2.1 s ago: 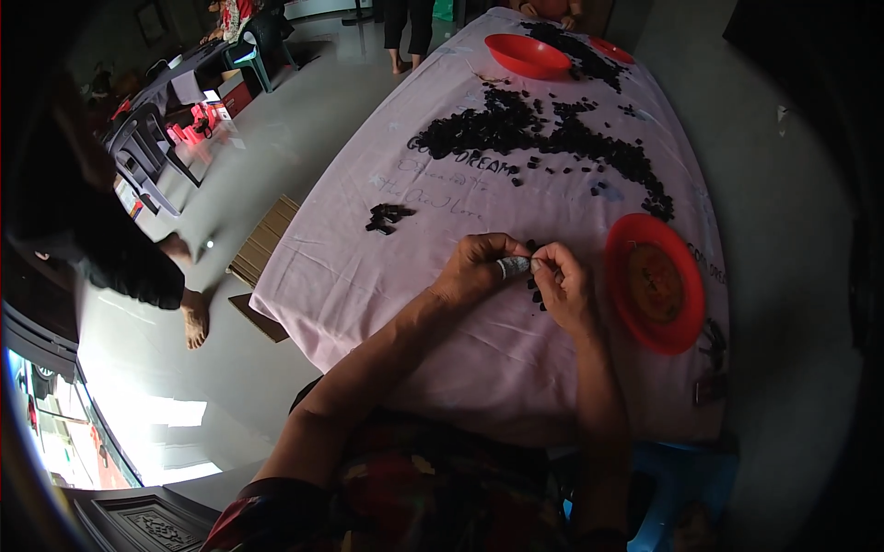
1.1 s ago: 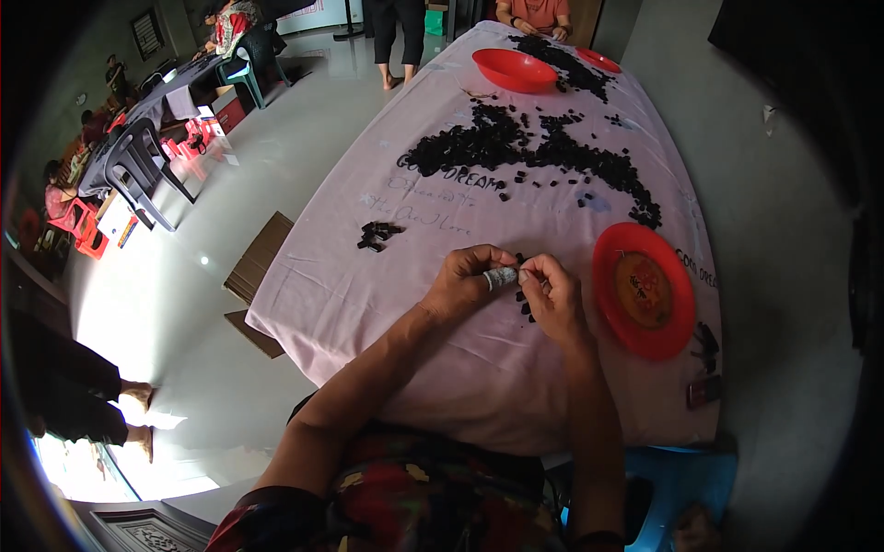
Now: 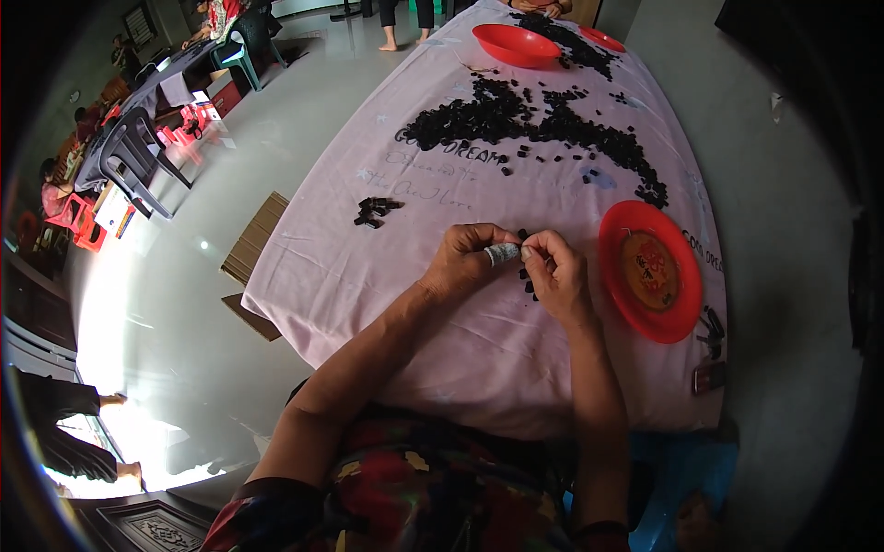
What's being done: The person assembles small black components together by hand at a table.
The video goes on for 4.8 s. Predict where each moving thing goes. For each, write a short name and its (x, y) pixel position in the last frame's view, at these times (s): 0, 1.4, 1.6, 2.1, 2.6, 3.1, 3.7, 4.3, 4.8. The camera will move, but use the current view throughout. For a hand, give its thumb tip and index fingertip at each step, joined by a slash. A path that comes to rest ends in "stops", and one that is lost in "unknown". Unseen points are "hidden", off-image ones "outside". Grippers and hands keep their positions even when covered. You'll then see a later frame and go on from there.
left hand: (513, 253)/(518, 248) (511, 248)/(515, 250) (511, 246)/(514, 247) (508, 243)/(511, 245) (511, 244)/(514, 247) (511, 246)/(515, 249) (507, 245)/(512, 246) (508, 247)/(514, 248) (502, 236)/(507, 238)
right hand: (528, 250)/(530, 250) (530, 247)/(530, 249) (530, 247)/(531, 248) (534, 244)/(534, 246) (530, 245)/(530, 248) (527, 246)/(528, 247) (530, 249)/(530, 248) (527, 250)/(529, 247) (535, 244)/(529, 230)

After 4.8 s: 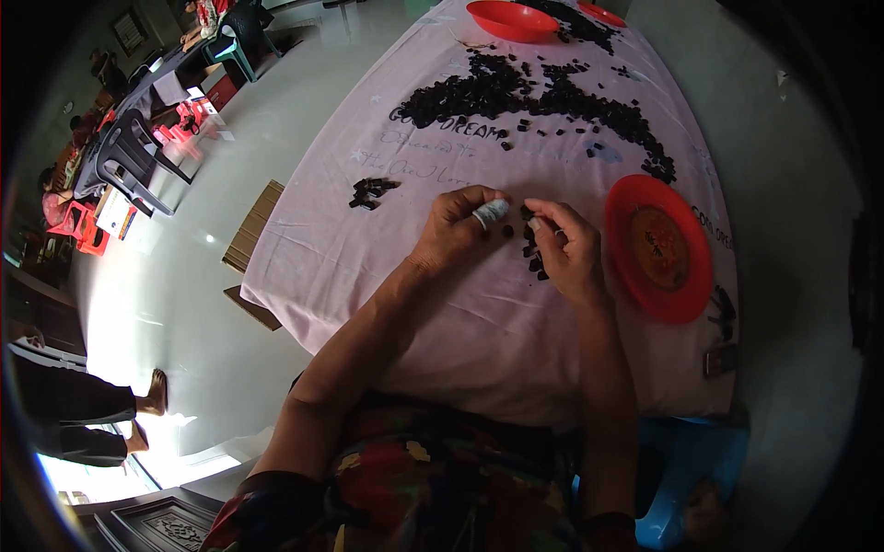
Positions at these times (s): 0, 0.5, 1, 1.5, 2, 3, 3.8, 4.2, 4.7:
small black component assembly: (532, 217) (547, 211) (554, 208) (555, 206) (544, 210) (532, 213) (549, 209) (545, 208) (529, 212)
small black plastic piece: hidden hidden (509, 229) (520, 223) (532, 217) (524, 212) (504, 211) hidden hidden
small black plastic piece: hidden hidden hidden hidden hidden hidden hidden (514, 220) (504, 202)
left hand: (505, 213)/(511, 215) (514, 241)/(512, 229) (498, 219)/(504, 213) (508, 239)/(507, 226) (525, 231)/(526, 222) (506, 226)/(515, 222) (504, 253)/(509, 242) (511, 229)/(509, 222) (493, 207)/(502, 200)
right hand: (539, 220)/(533, 206) (552, 214)/(545, 198) (554, 211)/(554, 201) (555, 209)/(554, 201) (547, 214)/(548, 203) (534, 219)/(535, 212) (550, 210)/(551, 200) (547, 212)/(546, 203) (536, 217)/(537, 207)

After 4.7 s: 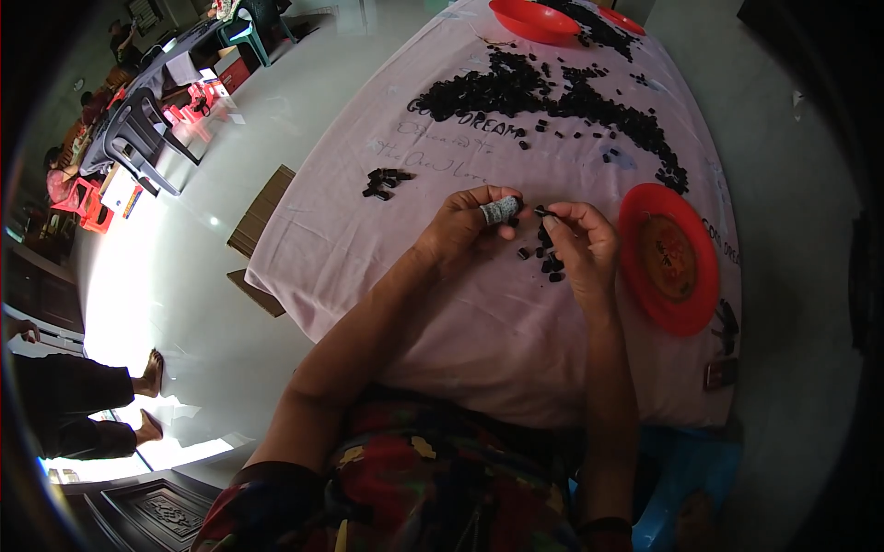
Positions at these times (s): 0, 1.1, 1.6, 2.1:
small black plastic piece: (519, 201) (534, 214) (525, 207) (535, 212)
left hand: (509, 205)/(518, 199) (523, 218)/(532, 218) (513, 208)/(527, 203) (518, 213)/(530, 204)

